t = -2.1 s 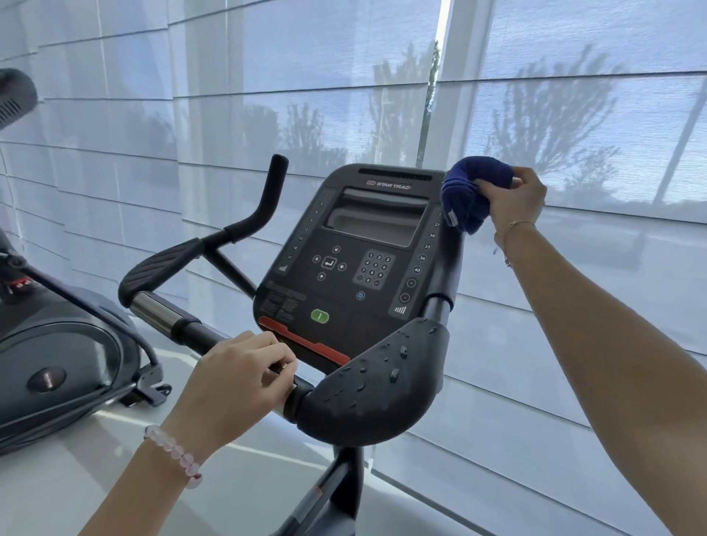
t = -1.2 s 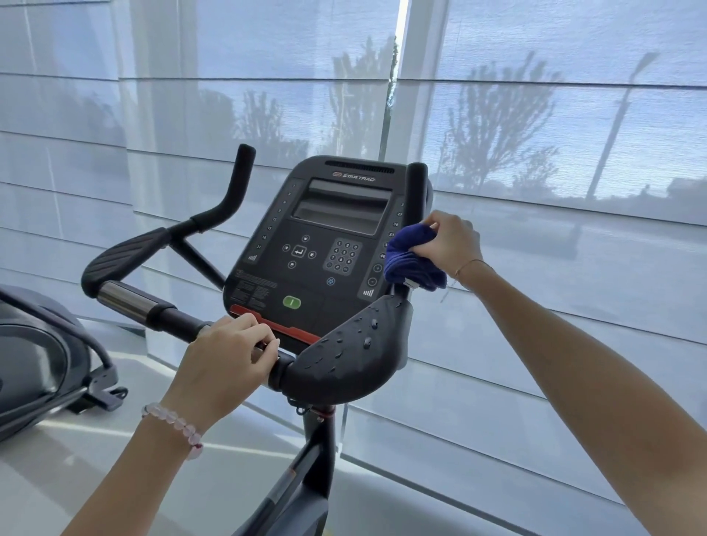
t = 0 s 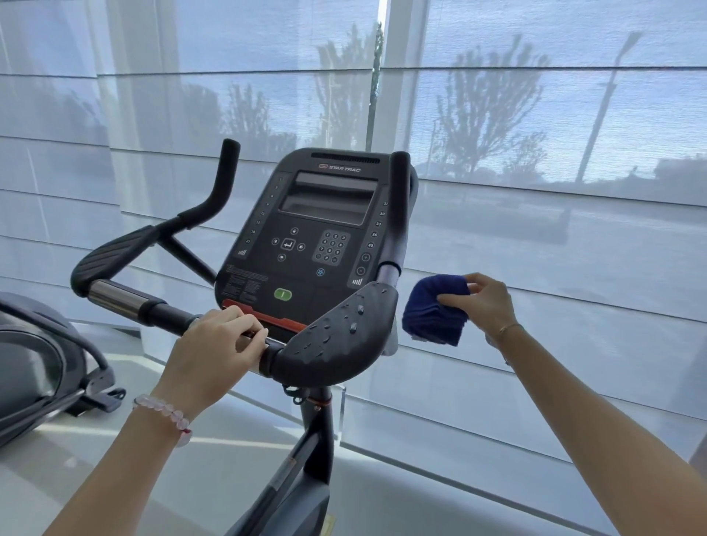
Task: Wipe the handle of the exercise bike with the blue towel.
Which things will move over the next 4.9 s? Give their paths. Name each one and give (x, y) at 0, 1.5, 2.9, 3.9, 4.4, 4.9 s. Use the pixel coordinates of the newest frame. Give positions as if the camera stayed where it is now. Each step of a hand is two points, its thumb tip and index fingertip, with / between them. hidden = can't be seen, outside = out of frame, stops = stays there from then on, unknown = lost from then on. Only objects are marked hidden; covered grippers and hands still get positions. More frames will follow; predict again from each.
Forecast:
blue towel: (435, 309) (393, 322) (354, 342) (390, 284) (357, 302) (309, 362)
left hand: (261, 332)/(260, 341) (244, 363)/(256, 331) (257, 368)/(253, 335) stops
right hand: (439, 299)/(449, 286) (392, 316)/(390, 288) (344, 335)/(337, 306) (382, 278)/(376, 256) (345, 298)/(336, 271) (300, 356)/(289, 326)

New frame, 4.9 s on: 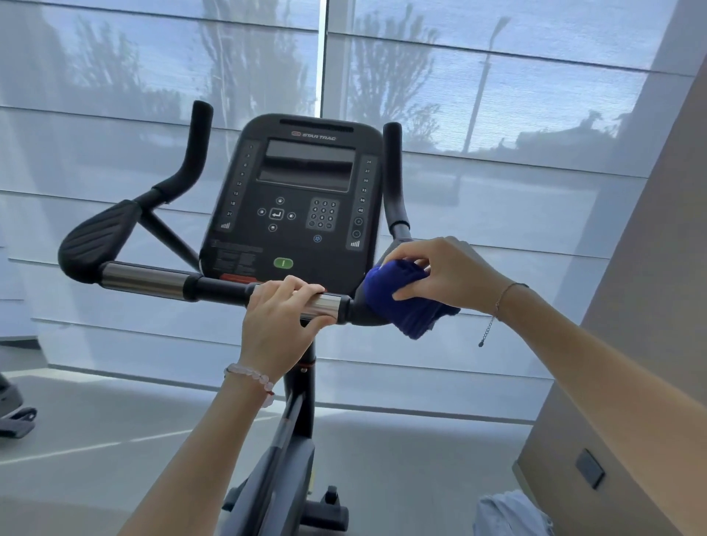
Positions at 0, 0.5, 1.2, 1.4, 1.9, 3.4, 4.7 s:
blue towel: (404, 298) (429, 252) (405, 267) (396, 282) (405, 263) (461, 285) (431, 312)
right hand: (393, 296)/(381, 273) (425, 241)/(419, 225) (389, 262)/(383, 239) (380, 279)/(371, 256) (393, 251)/(388, 226) (457, 274)/(461, 253) (427, 312)/(438, 288)

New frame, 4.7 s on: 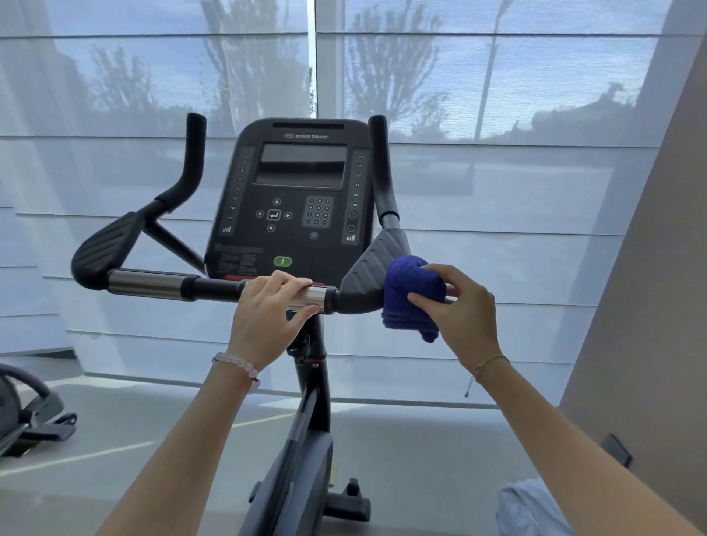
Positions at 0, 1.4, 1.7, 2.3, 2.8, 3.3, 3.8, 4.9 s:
blue towel: (412, 296) (393, 243) (372, 271) (367, 347) (399, 357) (443, 271) (424, 272) (360, 335)
right hand: (409, 296)/(418, 272) (382, 235)/(382, 216) (358, 261)/(351, 239) (360, 343)/(354, 313) (402, 344)/(410, 317) (448, 263)/(455, 253) (428, 269)/(425, 262) (363, 339)/(375, 334)

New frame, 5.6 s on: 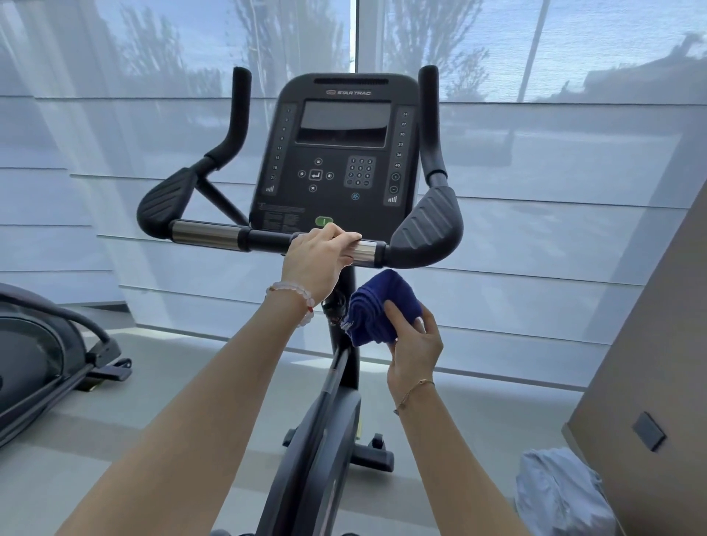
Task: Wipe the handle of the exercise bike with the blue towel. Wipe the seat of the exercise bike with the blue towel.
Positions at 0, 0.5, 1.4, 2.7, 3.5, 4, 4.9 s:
blue towel: (380, 308) (415, 325) (416, 327) outside outside outside (204, 533)
left hand: (350, 253)/(357, 231) (351, 257)/(354, 234) (333, 300)/(323, 280) outside outside outside outside
right hand: (383, 306)/(399, 298) (419, 319)/(438, 301) (415, 328)/(424, 298) outside (227, 533)/(220, 499) outside (192, 532)/(175, 521)

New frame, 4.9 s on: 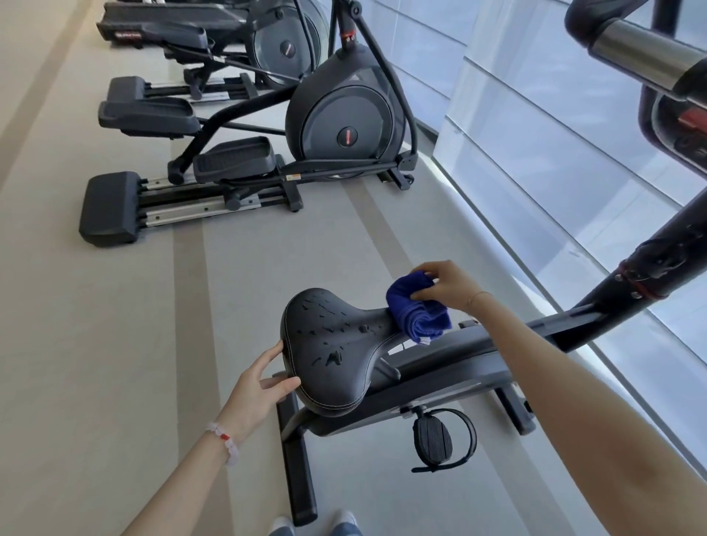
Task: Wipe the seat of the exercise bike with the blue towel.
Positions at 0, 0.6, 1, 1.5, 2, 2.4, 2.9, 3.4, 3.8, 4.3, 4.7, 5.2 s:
blue towel: (416, 306) (410, 303) (386, 305) (321, 284) (341, 291) (397, 307) (416, 320) (397, 342) (372, 379) (366, 399) (397, 353) (328, 395)
left hand: (298, 380)/(289, 340) (297, 379)/(287, 339) (299, 381)/(285, 331) (300, 379)/(282, 331) (300, 381)/(285, 337) (298, 381)/(285, 339) (299, 379)/(288, 339) (281, 345)/(286, 315) (271, 343)/(284, 317) (278, 327)/(283, 317) (274, 330)/(287, 310) (277, 320)/(285, 312)
right hand: (412, 297)/(408, 282) (403, 295)/(396, 278) (376, 294)/(372, 276) (312, 276)/(309, 264) (339, 284)/(332, 271) (395, 299)/(384, 283) (418, 314)/(416, 294) (402, 339)/(416, 320) (374, 375)/(392, 361) (370, 392)/(386, 379) (401, 347)/(421, 338) (330, 396)/(343, 373)

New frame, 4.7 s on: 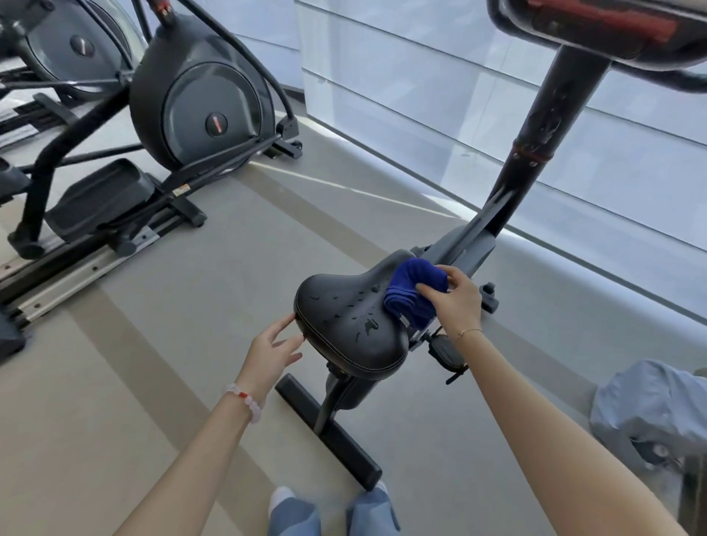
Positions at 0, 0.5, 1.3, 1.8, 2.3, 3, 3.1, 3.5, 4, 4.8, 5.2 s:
blue towel: (414, 292) (390, 355) (398, 276) (368, 335) (382, 287) (350, 285) (344, 299) (311, 305) (334, 325) (405, 336) (413, 340)
left hand: (301, 332)/(299, 309) (297, 322)/(297, 312) (293, 318)/(297, 312) (290, 317)/(297, 301) (290, 315)/(296, 301) (285, 314)/(296, 306) (281, 316)/(296, 308) (276, 310)/(291, 307) (278, 308)/(293, 307) (288, 309)/(301, 300) (287, 289)/(301, 292)
right hand: (416, 285)/(427, 270) (391, 355)/(393, 329) (402, 265)/(399, 247) (371, 328)/(364, 308) (385, 276)/(379, 261) (352, 270)/(346, 252) (343, 284)/(340, 264) (311, 284)/(304, 267) (340, 321)/(329, 301) (406, 330)/(409, 308) (414, 331)/(421, 312)

